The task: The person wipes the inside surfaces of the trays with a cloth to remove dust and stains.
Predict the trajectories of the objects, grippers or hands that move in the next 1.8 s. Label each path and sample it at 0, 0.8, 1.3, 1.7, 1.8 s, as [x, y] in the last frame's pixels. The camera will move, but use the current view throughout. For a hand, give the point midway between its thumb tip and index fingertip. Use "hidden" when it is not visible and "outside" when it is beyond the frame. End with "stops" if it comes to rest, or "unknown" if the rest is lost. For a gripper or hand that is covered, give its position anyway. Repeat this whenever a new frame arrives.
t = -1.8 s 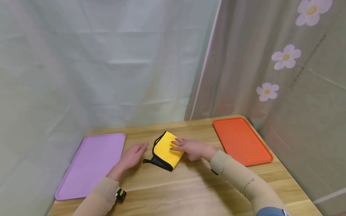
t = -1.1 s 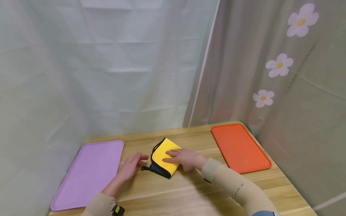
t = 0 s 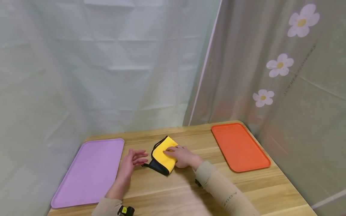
right hand: [163, 157] [161, 156] [162, 157] [163, 152] [165, 149]

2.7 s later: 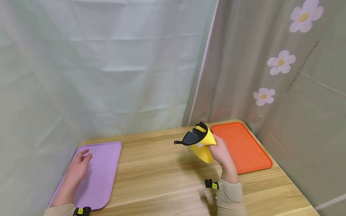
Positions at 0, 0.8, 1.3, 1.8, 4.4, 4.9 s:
purple plastic tray: [90, 174] [90, 174] [96, 175] [102, 177] [108, 176] [114, 177]
left hand: [83, 152] [74, 162] unknown
right hand: [198, 140] [199, 138] [200, 138] [200, 138] [201, 136] [205, 137]

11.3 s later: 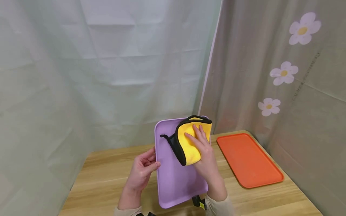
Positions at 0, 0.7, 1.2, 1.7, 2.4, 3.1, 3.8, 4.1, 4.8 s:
yellow cloth with black trim: [191, 139] [185, 141] [176, 146] [172, 148] [177, 146] [185, 143] [187, 140] [187, 140] [180, 142]
purple plastic tray: [182, 161] [184, 160] [186, 161] [186, 160] [185, 159] [179, 156] [179, 153] stops
left hand: [154, 156] [157, 154] [159, 157] [157, 162] [157, 154] [149, 151] [149, 149] stops
right hand: [180, 142] [173, 144] [162, 152] [159, 155] [165, 152] [173, 148] [176, 145] [176, 144] [171, 147]

